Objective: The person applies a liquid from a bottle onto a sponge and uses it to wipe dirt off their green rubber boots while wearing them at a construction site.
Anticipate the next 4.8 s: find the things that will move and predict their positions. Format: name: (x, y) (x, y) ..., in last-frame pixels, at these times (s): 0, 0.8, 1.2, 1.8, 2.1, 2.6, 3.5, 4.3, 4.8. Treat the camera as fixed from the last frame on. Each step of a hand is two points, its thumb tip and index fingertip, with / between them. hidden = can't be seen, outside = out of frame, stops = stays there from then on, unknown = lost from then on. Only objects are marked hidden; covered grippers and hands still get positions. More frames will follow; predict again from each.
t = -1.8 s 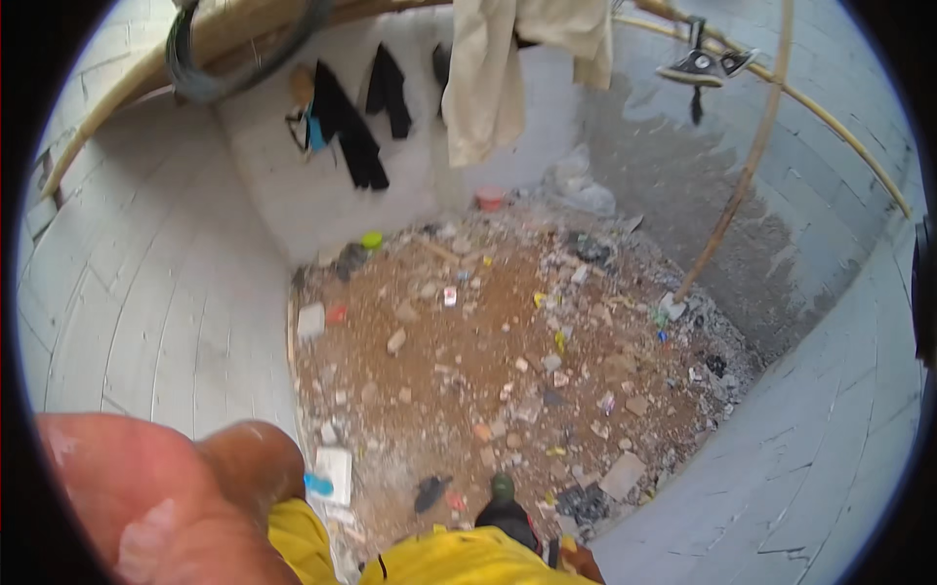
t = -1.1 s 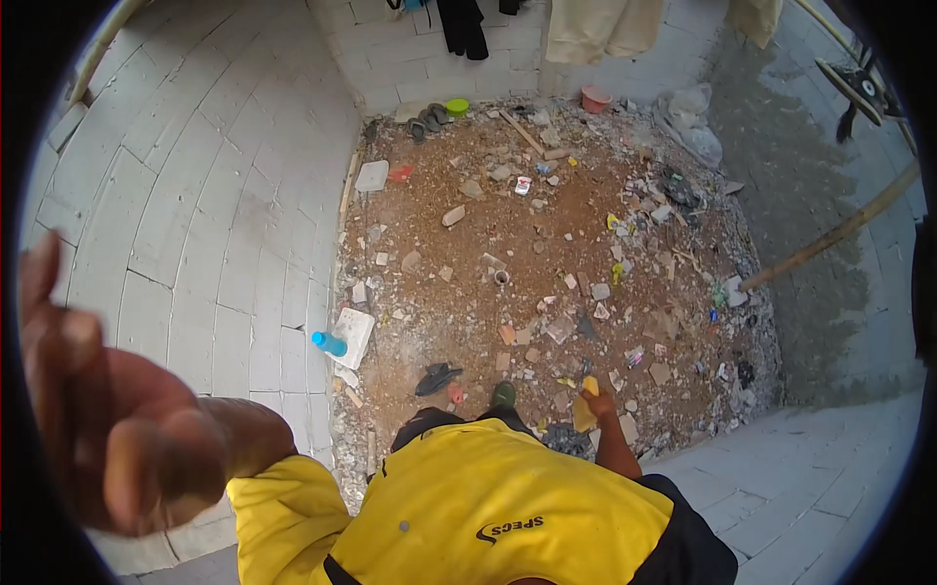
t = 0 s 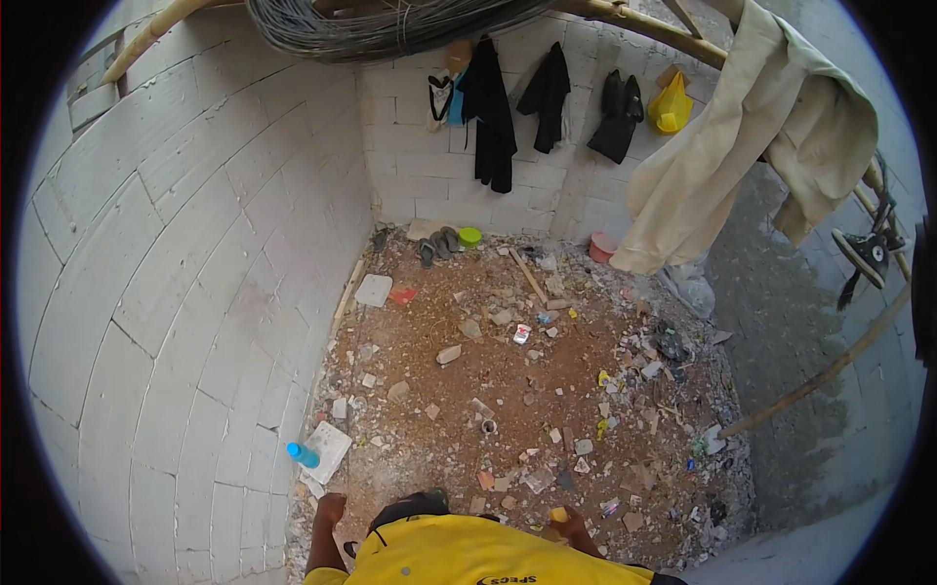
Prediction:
yellow sponge: (558, 515) (567, 488) (597, 291) (567, 263) (440, 348) (458, 415) (642, 361) (491, 309) (507, 324)
left hand: (341, 503)/(340, 506) (369, 526)/(367, 525) (346, 494)/(349, 496) (390, 556)/(396, 564) (420, 584)/outside outside (336, 528)/(349, 535) (290, 388)/(290, 397) (324, 275)/(320, 282)
right hand: (545, 519)/(561, 505) (557, 486)/(566, 463) (597, 307)/(623, 252) (560, 253)/(582, 225) (435, 347)/(422, 314) (456, 424)/(430, 407) (658, 362)/(651, 336) (493, 310)/(497, 306) (505, 319)/(508, 321)

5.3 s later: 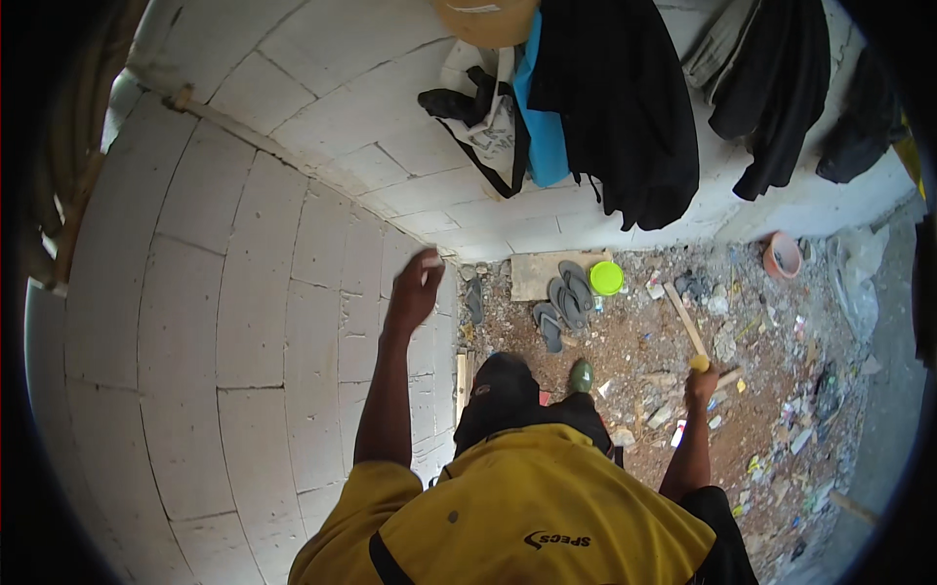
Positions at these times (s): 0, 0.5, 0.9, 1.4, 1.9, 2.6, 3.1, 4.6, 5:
yellow sponge: (700, 364) (623, 492) (580, 271) (599, 216) (515, 231) (580, 231) (549, 182) (538, 167) (569, 203)
blue tote bag: (542, 129) (542, 129) (590, 75) (595, 105) (496, 119) (579, 130) (539, 87) (508, 79) (531, 86)
left hand: (441, 263)/(433, 247) (524, 107)/(518, 87) (611, 138)/(612, 123) (593, 158)/(581, 131) (521, 159)/(482, 114) (579, 59)/(594, 55) (597, 80)/(606, 80) (550, 95)/(557, 94) (520, 23)/(523, 3)
right hand: (694, 362)/(696, 358) (634, 472)/(634, 479) (590, 256)/(596, 246) (629, 191)/(621, 179) (540, 201)/(537, 193) (600, 197)/(608, 185) (575, 155)/(585, 156) (563, 143)/(574, 142) (588, 172)/(605, 166)

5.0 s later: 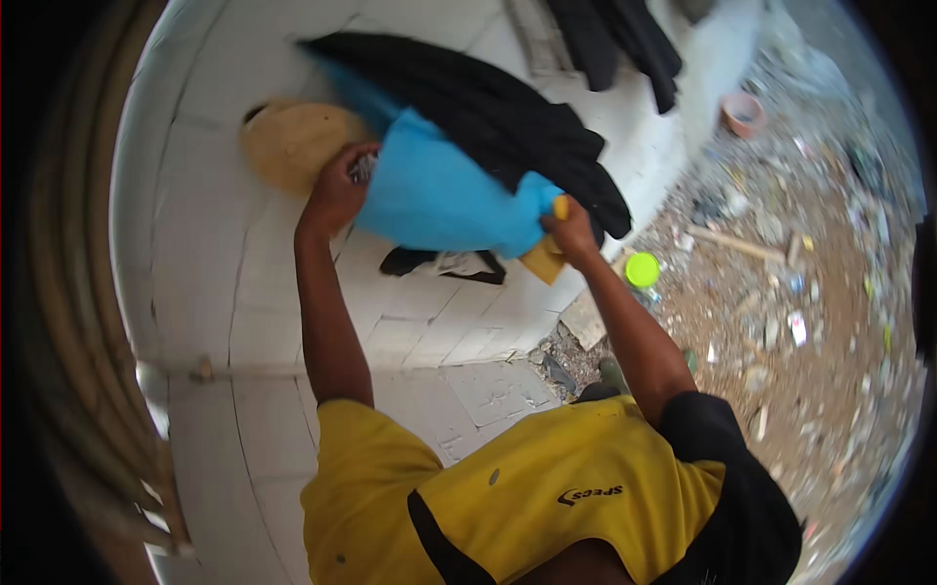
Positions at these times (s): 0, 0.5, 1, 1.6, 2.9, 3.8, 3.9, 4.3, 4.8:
yellow sponge: (548, 252) (589, 292) (623, 354) (707, 500) (696, 427) (753, 440) (759, 445) (759, 463) (754, 473)
small clear plastic bottle: (363, 168) (382, 213) (555, 233) (743, 471) (717, 414) (791, 419) (799, 429) (801, 449) (798, 464)
orange bottle cap: hidden (366, 170) (579, 208) (764, 466) (734, 409) (813, 426) (820, 436) (821, 463) (816, 481)
tan baseball cap: (300, 145) (300, 145) (300, 145) (300, 145) (556, 355) (557, 232) (433, 52) (340, 105) (391, 61)
blue tote bag: (444, 193) (464, 205) stops
left hand: (388, 163)/(378, 144) (371, 257)/(383, 222) (516, 243)/(564, 220) (693, 457)/(703, 442) (561, 360)/(555, 354) (500, 244)/(499, 217) (358, 132)/(350, 90) (359, 148)/(359, 125) (475, 63)/(504, 52)
right hand: (539, 217)/(547, 199) (586, 263)/(581, 237) (618, 338)/(661, 268) (724, 480)/(749, 462) (703, 417)/(727, 410) (765, 430)/(800, 408) (770, 433)/(804, 414) (777, 455)/(807, 441) (776, 468)/(807, 461)

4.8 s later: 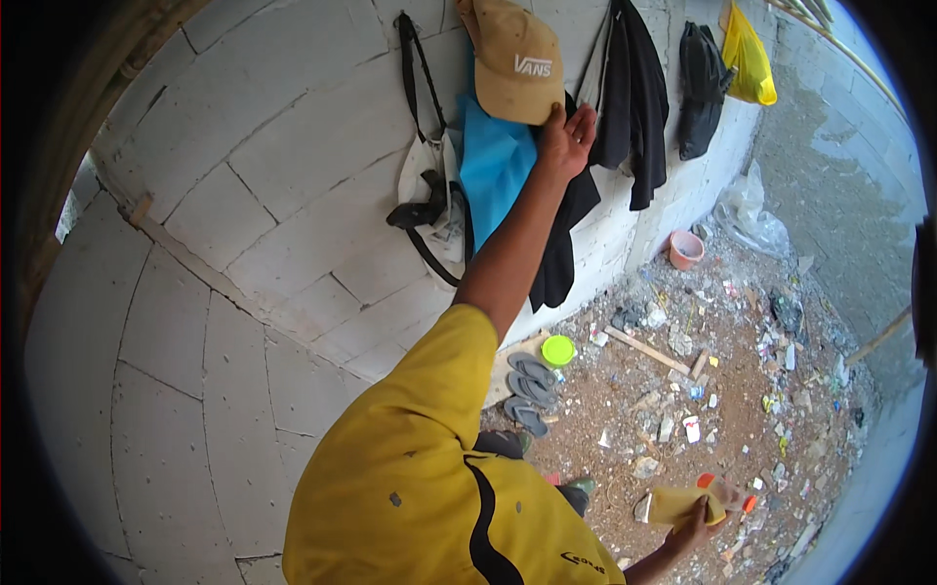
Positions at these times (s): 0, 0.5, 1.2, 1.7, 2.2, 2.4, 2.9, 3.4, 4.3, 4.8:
yellow sponge: (682, 506) (670, 505) (711, 537) (722, 536) (719, 535) (719, 544) (712, 564) (712, 570) (751, 553) (755, 537)
small clear plastic bottle: (728, 493) (703, 487) (740, 522) (741, 529) (762, 525) (760, 498) (741, 542) (731, 563) (762, 498) (769, 464)
orange bottle cap: (750, 503) (721, 483) (762, 522) (767, 515) (760, 516) (757, 516) (750, 517) (739, 540) hidden hidden
tan baseball cap: (515, 61) (496, 70) stops
left hand: (558, 99)/(576, 104) (734, 480)/(763, 471) (754, 526)/(771, 520) (764, 528)/(770, 515) (763, 505)/(757, 502) (772, 478)/(763, 480) (745, 532)/(756, 519) (732, 552)/(751, 543) (770, 482)/(763, 478) (770, 450)/(764, 451)
right hand: (707, 496)/(735, 492) (686, 492)/(721, 483) (723, 524)/(754, 524) (725, 532)/(749, 536) (742, 529)/(762, 522) (748, 553)/(750, 535) outside/(739, 560) outside/(739, 564) (766, 579)/(772, 548) (774, 524)/(775, 534)

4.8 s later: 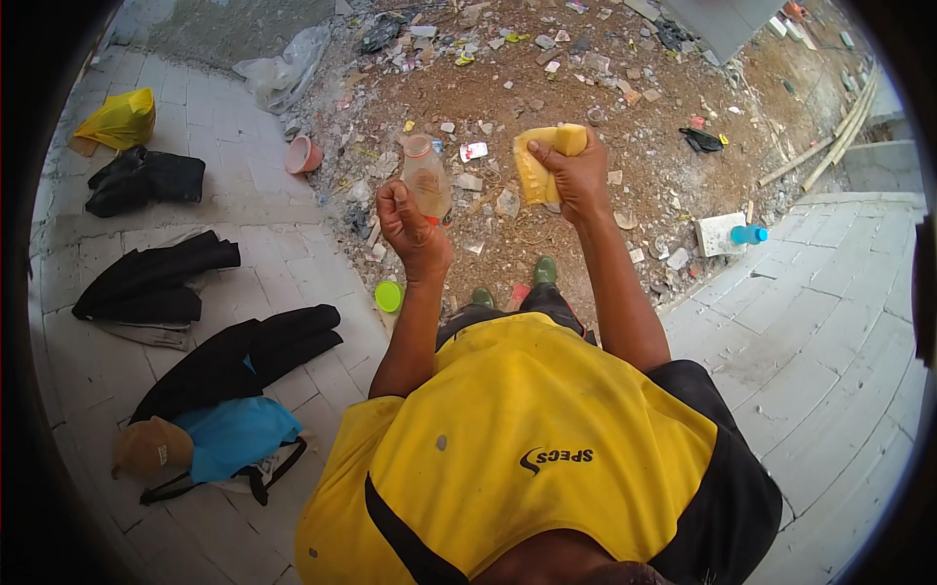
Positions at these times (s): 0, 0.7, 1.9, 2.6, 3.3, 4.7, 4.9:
yellow sponge: (545, 164) (525, 131) (410, 251) (364, 287) (268, 399) (345, 239) (425, 189)
small clear plastic bottle: (425, 177) (433, 161) (351, 211) (313, 276) (240, 417) (186, 468) (188, 471)
orange bottle cap: hidden hidden (318, 186) (248, 332) (223, 428) (173, 476) (176, 476)
left hand: (398, 188)/(407, 186) (403, 175)/(411, 163) (307, 199)/(307, 171) (279, 281)/(265, 263) (228, 431)/(222, 423) (172, 473)/(164, 471) (175, 477)/(168, 476)
right hand: (530, 138)/(553, 127) (516, 129)/(509, 97) (401, 270)/(385, 246) (362, 308)/(344, 294) (271, 419)/(240, 400) (329, 222)/(316, 222) (416, 165)/(392, 166)

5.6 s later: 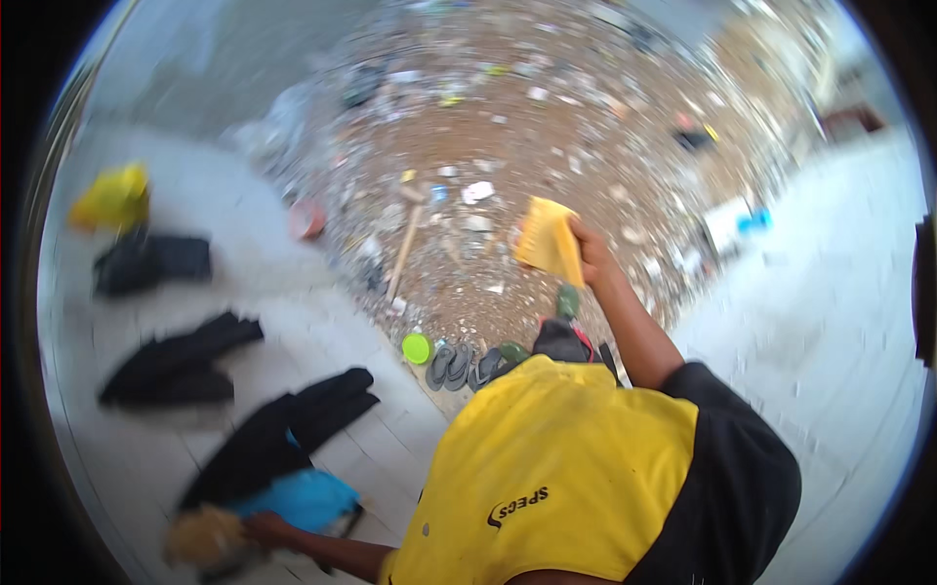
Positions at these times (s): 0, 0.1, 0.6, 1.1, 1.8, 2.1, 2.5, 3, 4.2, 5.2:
yellow sponge: (549, 240) (582, 218) (668, 145) (744, 68) (766, 8) outside (811, 43) (860, 76) (820, 14) hidden
left hand: (258, 479)/(250, 487) (291, 409)/(278, 411) (680, 124)/(663, 92) (729, 36)/(746, 74) (767, 65)/(764, 69) (771, 28)/(774, 39) (822, 41)/(821, 50) (854, 68)/(859, 76) (807, 0)/outside outside
right hand: (582, 210)/(552, 206) (619, 196)/(574, 184) (689, 135)/(662, 115) (748, 68)/(763, 69) (771, 20)/(773, 12) (777, 6)/outside (827, 58)/(822, 64) (825, 66)/(825, 70) (823, 15)/(819, 14) unknown

